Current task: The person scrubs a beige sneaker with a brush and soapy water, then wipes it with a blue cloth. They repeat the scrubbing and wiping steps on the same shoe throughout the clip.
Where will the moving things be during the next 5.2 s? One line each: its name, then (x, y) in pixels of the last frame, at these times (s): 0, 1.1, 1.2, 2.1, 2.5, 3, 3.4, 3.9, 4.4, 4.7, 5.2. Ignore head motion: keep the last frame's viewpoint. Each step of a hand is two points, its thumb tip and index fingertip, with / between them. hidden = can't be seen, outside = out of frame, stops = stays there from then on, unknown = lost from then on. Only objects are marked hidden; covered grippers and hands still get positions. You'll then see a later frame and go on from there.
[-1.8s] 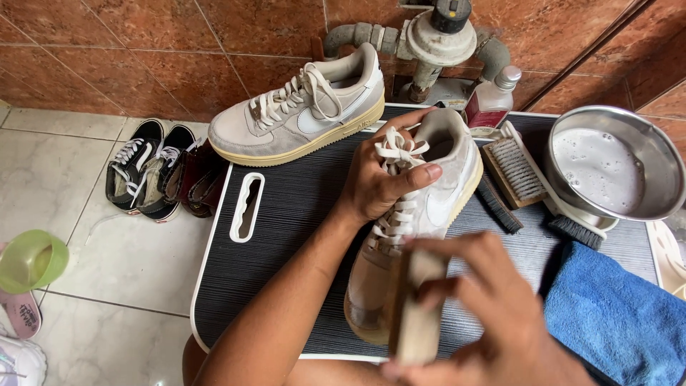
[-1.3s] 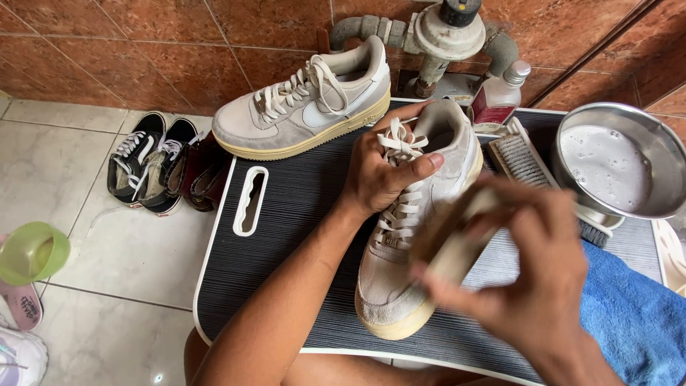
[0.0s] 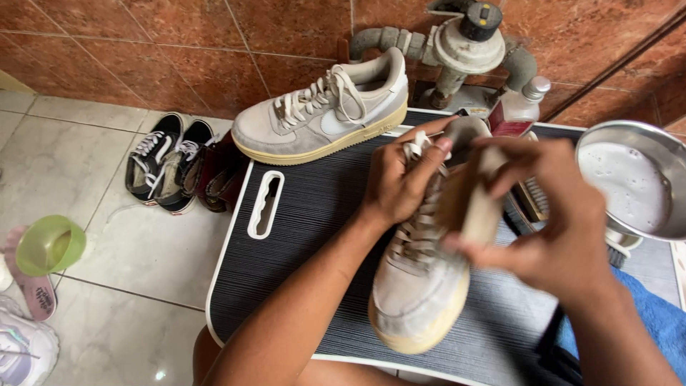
beige Nike sneaker: (431, 244) (418, 228) (415, 231) (420, 221) (416, 219) (420, 215) (425, 212) (420, 223) (416, 225) (409, 230) (409, 231)
wooden brush with tan bristles: (472, 204) (489, 176) (456, 201) (460, 243) (458, 233) (403, 301) (361, 308) (491, 195) (448, 221) (432, 214) (436, 210)
left hand: (444, 143)/(449, 122) (431, 142)/(444, 126) (432, 142)/(446, 127) (426, 137)/(442, 131) (423, 136)/(439, 134) (422, 136)/(439, 135) (424, 135)/(439, 133) (429, 140)/(445, 138) (430, 145)/(439, 139) (429, 148)/(442, 142) (427, 150)/(436, 141)
right hand: (444, 249)/(490, 191) (467, 202)/(520, 176) (433, 240)/(481, 205) (438, 287)/(484, 256) (435, 269)/(488, 249) (356, 352)/(417, 308) (329, 344)/(392, 304) (455, 217)/(520, 192) (416, 257)/(459, 199) (395, 253)/(435, 210) (403, 265)/(431, 194)

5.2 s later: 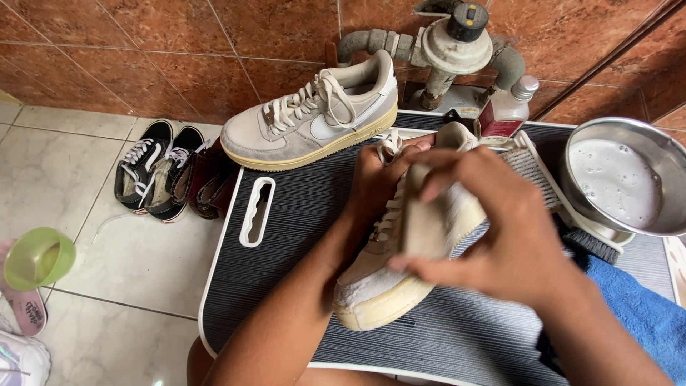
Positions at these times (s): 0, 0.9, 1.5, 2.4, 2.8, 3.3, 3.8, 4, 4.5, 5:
beige Nike sneaker: (403, 234) (416, 227) (417, 228) (418, 226) (416, 226) (406, 232) (410, 216) (425, 194) (416, 216) (389, 253)
wooden brush with tan bristles: (427, 214) (504, 243) (500, 256) stops
blue microfiber cloth: (641, 313) (641, 313) (641, 313) (631, 200) (627, 158) (453, 161) (411, 243) (391, 270) (403, 333) (407, 186)
left hand: (418, 152)/(427, 143) (417, 149)/(432, 138) (417, 150)/(433, 139) (425, 148)/(438, 140) (415, 147)/(435, 136) (407, 144)/(425, 136) (407, 146)/(428, 140) (408, 147)/(428, 141) (412, 146)/(430, 139) (402, 152)/(407, 156)
right hand: (396, 270)/(422, 198) (482, 298)/(510, 201) (482, 309)/(538, 244) unknown

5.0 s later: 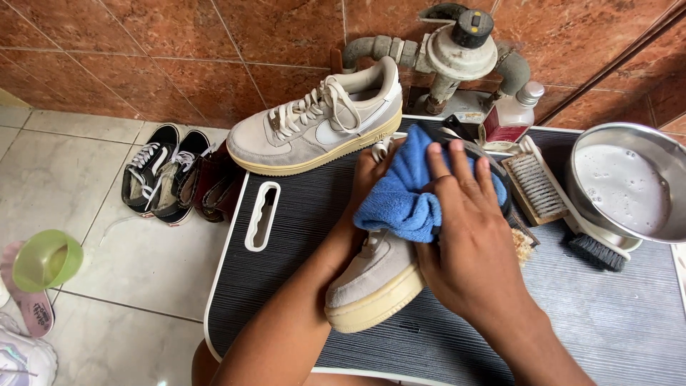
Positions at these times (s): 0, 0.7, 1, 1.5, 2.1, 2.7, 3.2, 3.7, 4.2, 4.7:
beige Nike sneaker: (394, 255) (435, 211) (419, 229) (423, 212) (424, 219) (410, 233) (411, 234) (404, 244) (430, 222) (417, 236)
blue microfiber cloth: (416, 193) (391, 270) (574, 153) (404, 256) (413, 327) (474, 175) (551, 185) (447, 190) (353, 299) (500, 376)
left hand: (408, 154)/(413, 158) (415, 148)/(440, 140) (419, 147)/(437, 138) (413, 146)/(437, 140) (417, 146)/(436, 138) (418, 147)/(437, 141) (418, 147)/(437, 141) (416, 148)/(434, 144) (416, 150)/(435, 144) (420, 147)/(439, 142)
right hand: (415, 226)/(436, 152) (403, 291)/(382, 263) (620, 148)/(617, 125) (408, 290)/(404, 281) (425, 351)/(418, 341) (479, 204)/(498, 157) (558, 189)/(547, 185) (447, 231)/(446, 158) (342, 343)/(312, 322) (475, 384)/(452, 381)

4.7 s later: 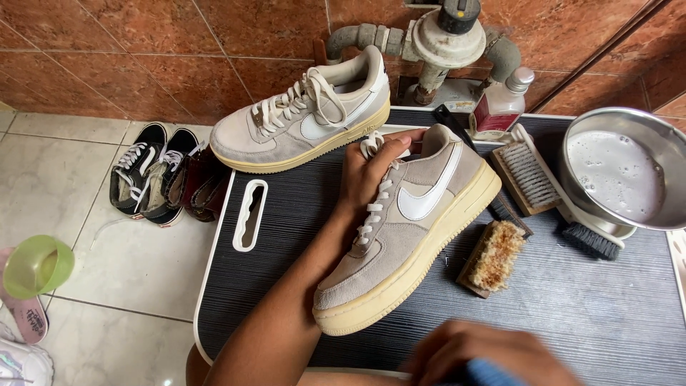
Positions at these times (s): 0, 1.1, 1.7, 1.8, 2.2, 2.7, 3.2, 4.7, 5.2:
beige Nike sneaker: (407, 231) (401, 234) (406, 233) (403, 233) (405, 231) (405, 244) (403, 257) (408, 254) (401, 253)
wooden brush with tan bristles: (492, 258) (492, 258) (492, 258) (492, 258) (493, 254) (521, 260) (483, 184) (534, 162) (492, 181)
blue microfiber cloth: (491, 373) (630, 293) stops
left hand: (407, 139)/(427, 133) (409, 147)/(430, 133) (411, 149)/(430, 133) (411, 150)/(431, 134) (415, 157)/(439, 141) (423, 168)/(443, 149) (436, 174)/(462, 133) (431, 173)/(400, 188) (427, 180)/(431, 186)
right hand: (467, 380)/(445, 377) (463, 218)/(469, 171) (526, 210)/(538, 190) (515, 218)/(521, 202) (468, 305)/(512, 211) (503, 294)/(544, 216) (469, 225)/(486, 142) (497, 204)/(518, 140) (475, 216)/(488, 148)

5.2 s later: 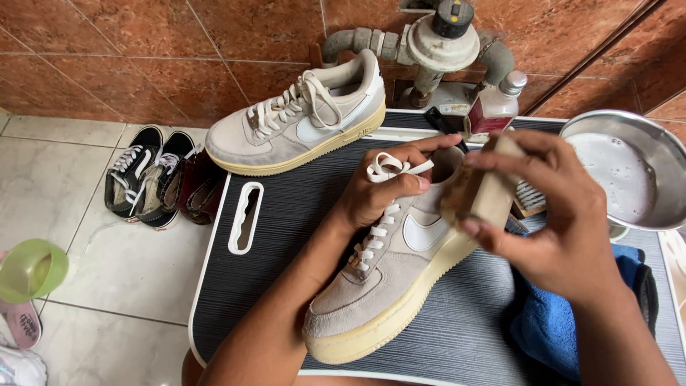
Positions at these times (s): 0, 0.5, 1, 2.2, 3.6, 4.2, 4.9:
beige Nike sneaker: (397, 257) (394, 257) (392, 233) (391, 224) (399, 229) (395, 229) (401, 241)
wooden brush with tan bristles: (482, 188) (471, 182) (483, 183) (440, 149) (477, 162) (460, 159) (434, 160)
left hand: (422, 184)/(426, 190) (411, 187)/(433, 191) (394, 170)/(407, 172) (402, 159)/(423, 150) (408, 157)/(425, 160) (403, 156)/(420, 157) (409, 148)/(424, 129)
right hand: (469, 221)/(481, 153) (449, 189)/(465, 159) (475, 181)/(486, 157) (418, 142)/(427, 144) (461, 143)/(467, 151) (475, 131)/(467, 144) (421, 144)/(417, 148)

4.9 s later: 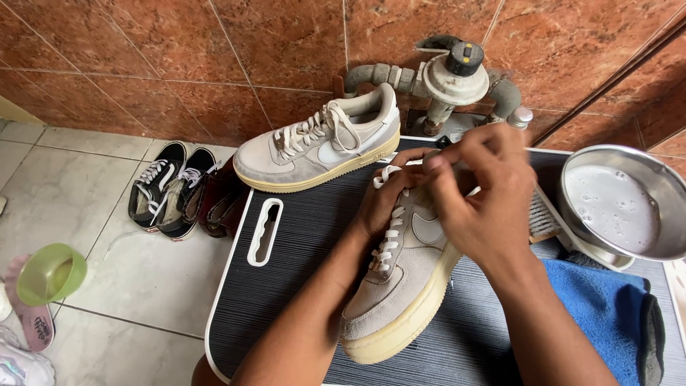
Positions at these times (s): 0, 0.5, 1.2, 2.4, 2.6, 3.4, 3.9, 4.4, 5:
wooden brush with tan bristles: (445, 188) (469, 186) (654, 192) (443, 193) (488, 153) (472, 173) (463, 169) (478, 172) (474, 199)
left hand: (421, 176)/(435, 158) (415, 176)/(432, 160) (409, 177)/(430, 158) (417, 178)/(432, 163) (421, 179)/(434, 163) (418, 181)/(429, 188) (416, 175)/(431, 160) (420, 182)/(434, 185) (419, 181)/(432, 165)
right hand: (433, 172)/(429, 176) (451, 211)/(464, 140) (610, 196)/(648, 168) (424, 215)/(438, 153) (446, 183)/(470, 126) (450, 199)/(460, 146) (430, 207)/(436, 153) (458, 204)/(467, 155) (461, 221)/(463, 177)

